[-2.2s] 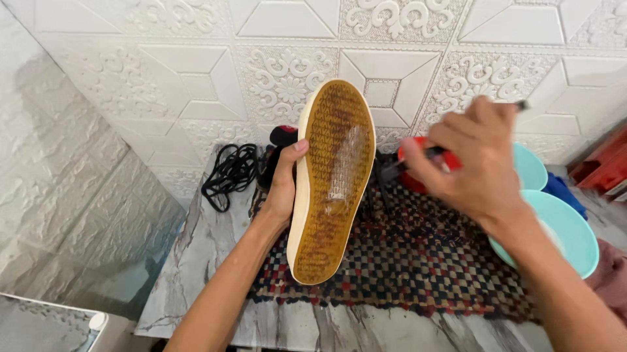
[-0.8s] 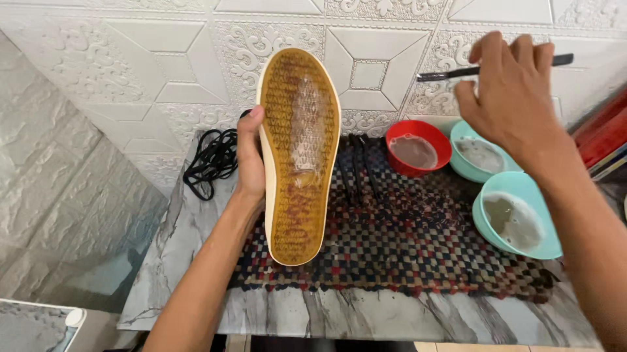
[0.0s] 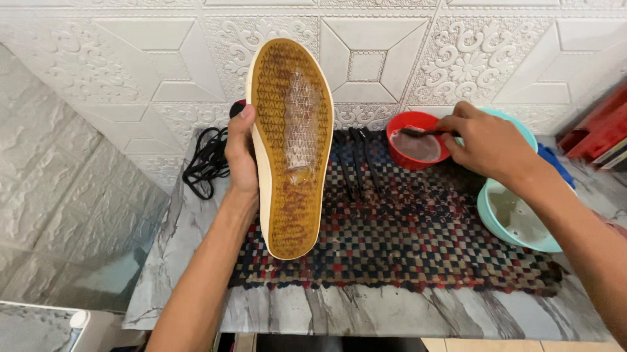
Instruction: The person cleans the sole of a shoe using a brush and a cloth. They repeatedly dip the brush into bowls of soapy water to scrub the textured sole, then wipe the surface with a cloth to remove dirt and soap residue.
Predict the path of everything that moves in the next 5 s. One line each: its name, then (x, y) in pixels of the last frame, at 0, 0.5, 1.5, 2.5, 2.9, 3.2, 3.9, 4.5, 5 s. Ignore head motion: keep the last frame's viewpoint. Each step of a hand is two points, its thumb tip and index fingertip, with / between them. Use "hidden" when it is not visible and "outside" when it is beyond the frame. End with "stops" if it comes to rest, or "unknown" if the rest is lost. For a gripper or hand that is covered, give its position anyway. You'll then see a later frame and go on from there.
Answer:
sneaker with gum sole: (291, 149) (289, 146) (309, 169) (301, 168) (304, 170) (300, 163) (280, 138) (269, 133) (303, 167)
thin black brush: (446, 132) (508, 149) (388, 133) (360, 95) (369, 83) (422, 57) (476, 128) (549, 200) (414, 106)
left hand: (252, 115)/(284, 101) (248, 116)/(277, 104) (285, 117)/(333, 123) (286, 115)/(324, 120) (282, 114)/(315, 116) (273, 114)/(308, 118) (267, 122)/(266, 147) (235, 117)/(255, 97) (279, 121)/(313, 125)
right hand: (448, 149)/(437, 141) (522, 158)/(512, 140) (355, 156)/(368, 132) (324, 127)/(337, 115) (325, 108)/(340, 100) (388, 64)/(403, 60) (477, 141)/(472, 127) (559, 214)/(557, 203) (378, 138)/(384, 119)

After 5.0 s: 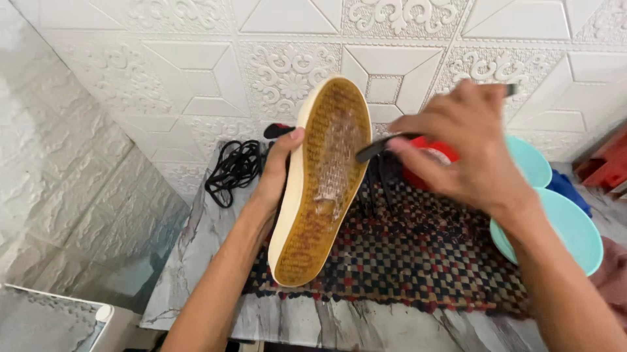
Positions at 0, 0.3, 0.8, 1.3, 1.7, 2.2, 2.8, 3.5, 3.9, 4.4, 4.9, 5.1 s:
sneaker with gum sole: (320, 182) (315, 190) (315, 192) (320, 190) (317, 187) (320, 193) (317, 186) (309, 185) (313, 186) (318, 187) (304, 174) (279, 159)
thin black brush: (426, 129) (364, 126) (361, 100) (381, 92) (364, 112) (367, 106) (360, 99) (350, 130) (354, 122) (398, 84) (464, 122) (522, 126)
left hand: (300, 139)/(331, 143) (304, 140)/(334, 152) (307, 138)/(327, 149) (305, 130)/(336, 137) (302, 129)/(328, 138) (302, 130)/(324, 137) (292, 124)/(322, 130) (293, 125)/(322, 133) (292, 127)/(328, 132) (301, 149)/(314, 157) (278, 152)/(277, 170) (243, 144)/(272, 128)
right hand: (392, 157)/(398, 140) (342, 148)/(346, 144) (327, 146)/(334, 141) (344, 121)/(354, 120) (331, 142)/(339, 135) (331, 132)/(342, 128) (325, 116)/(335, 114) (323, 161)/(328, 153) (328, 145)/(333, 136) (360, 90)/(380, 73) (468, 130)/(461, 122) (518, 136)/(511, 130)

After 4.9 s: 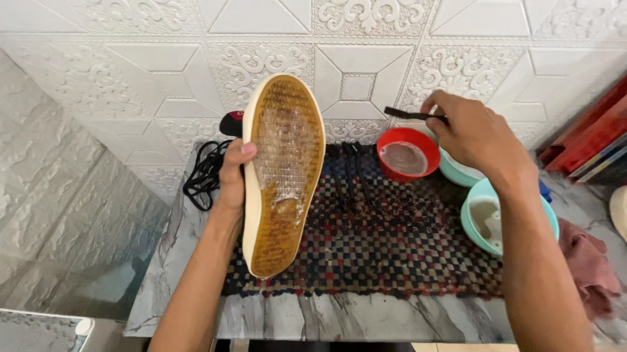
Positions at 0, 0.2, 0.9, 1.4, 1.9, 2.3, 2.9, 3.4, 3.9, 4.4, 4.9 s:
sneaker with gum sole: (280, 174) (253, 161) (252, 151) (304, 139) (329, 158) (320, 170) (318, 184) (313, 186) (306, 179) (306, 177) (303, 181)
thin black brush: (433, 117) (487, 119) (552, 210) (517, 167) (426, 26) (392, 47) (395, 57) (360, 62) (345, 86) (345, 85) (363, 75)
left hand: (253, 154)/(253, 171) (216, 149)/(244, 130) (218, 138)/(246, 108) (292, 114)/(270, 119) (320, 127)/(291, 140) (306, 132)/(311, 153) (300, 137)/(289, 157) (291, 141)/(280, 162) (280, 142)/(267, 166) (291, 138)/(287, 152) (284, 119)/(303, 131)
right hand: (436, 126)/(430, 117) (484, 129)/(478, 123) (552, 219)/(559, 211) (525, 184)/(518, 165) (395, 21)/(415, 62) (365, 40)/(376, 71) (362, 57)/(379, 88) (331, 63)/(345, 92) (323, 72)/(338, 107) (326, 66)/(344, 104) (348, 66)/(357, 94)

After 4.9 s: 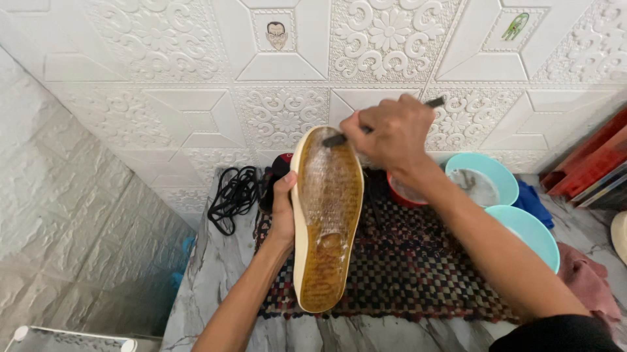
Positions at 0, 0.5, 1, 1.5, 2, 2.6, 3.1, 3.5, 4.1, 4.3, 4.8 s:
sneaker with gum sole: (326, 218) (302, 196) (300, 190) (292, 191) (302, 198) (324, 218) (314, 211) (317, 212) (315, 207) (308, 202) (315, 212)
thin black brush: (380, 124) (448, 132) (444, 182) (530, 216) (541, 229) (405, 136) (370, 170) (380, 139) (352, 168) (331, 206) (361, 141)
left hand: (311, 166)/(325, 170) (279, 166)/(290, 147) (273, 171)/(284, 145) (255, 166)/(282, 148) (272, 171)/(299, 156) (307, 185)/(341, 170) (295, 175)/(324, 169) (302, 160)/(324, 153) (309, 167)/(315, 156) (286, 158)/(318, 156) (298, 171)/(312, 161)
right hand: (367, 116)/(375, 140) (422, 142)/(437, 150) (445, 192)/(440, 189) (533, 234)/(532, 218) (547, 249)/(542, 233) (370, 152)/(364, 153) (351, 180)/(338, 186) (346, 167)/(340, 169) (327, 193)/(323, 197) (316, 213)/(315, 216) (330, 173)/(327, 170)

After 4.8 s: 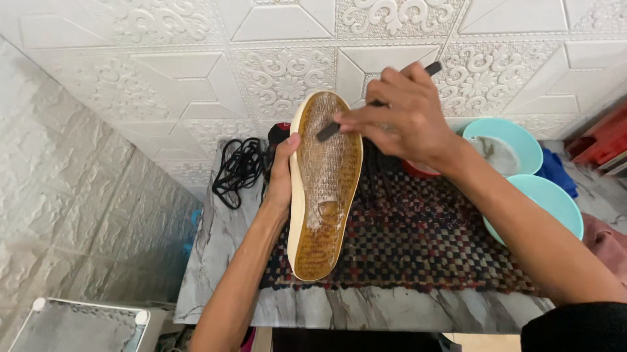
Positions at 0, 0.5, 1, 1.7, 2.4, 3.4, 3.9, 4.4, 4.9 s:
sneaker with gum sole: (323, 186) (317, 176) (269, 155) (264, 157) (255, 155) (226, 151) (255, 157) (263, 162) (275, 164)
thin black brush: (377, 104) (342, 168) (377, 126) (388, 160) (388, 160) (388, 160) (388, 160) hidden hidden
black brush with angled head: (389, 163) (389, 163) (389, 163) (389, 163) (389, 163) (389, 163) (389, 163) (408, 163) (475, 162)
left hand: (304, 142)/(319, 131) (292, 141)/(328, 130) (221, 123)/(253, 103) (215, 130)/(241, 106) (202, 134)/(228, 101) (164, 147)/(173, 104) (204, 140)/(233, 105) (215, 137)/(241, 105) (231, 138)/(260, 111)
right hand: (339, 143)/(336, 140) (321, 186)/(315, 180) (384, 143)/(382, 136) (319, 183)/(335, 190) (305, 208)/(320, 213) (300, 219)/(303, 199) (386, 182)/(400, 184) (408, 172)/(417, 175) (478, 168)/(474, 162)

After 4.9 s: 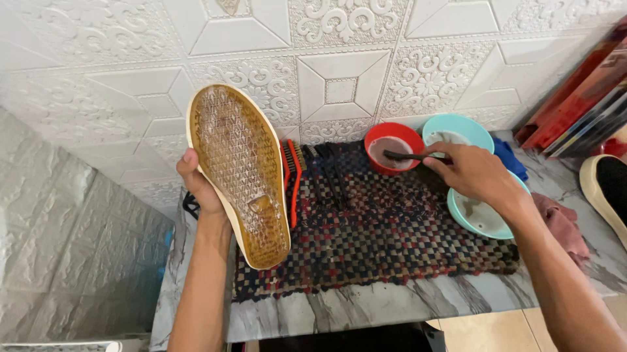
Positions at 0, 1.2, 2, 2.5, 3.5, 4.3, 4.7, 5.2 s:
sneaker with gum sole: (240, 176) (274, 187) (283, 192) (275, 188) (284, 201) (288, 199) stops
black brush with angled head: (423, 156) (401, 164) (323, 183) (314, 190) (337, 138) (333, 134) (328, 141) (318, 117)
left hand: (192, 153)/(221, 124) (237, 151)/(275, 136) (259, 151)/(286, 138) (251, 148)/(281, 134) (269, 173)/(295, 172) (269, 168)/(296, 158) (269, 168)/(298, 157) (266, 162)/(298, 141)
right hand: (434, 162)/(431, 157) (397, 179)/(399, 165) (316, 198)/(326, 179) (314, 196)/(327, 175) (334, 162)/(347, 141) (328, 151)/(339, 132) (322, 150)/(334, 128) (308, 135)/(326, 121)

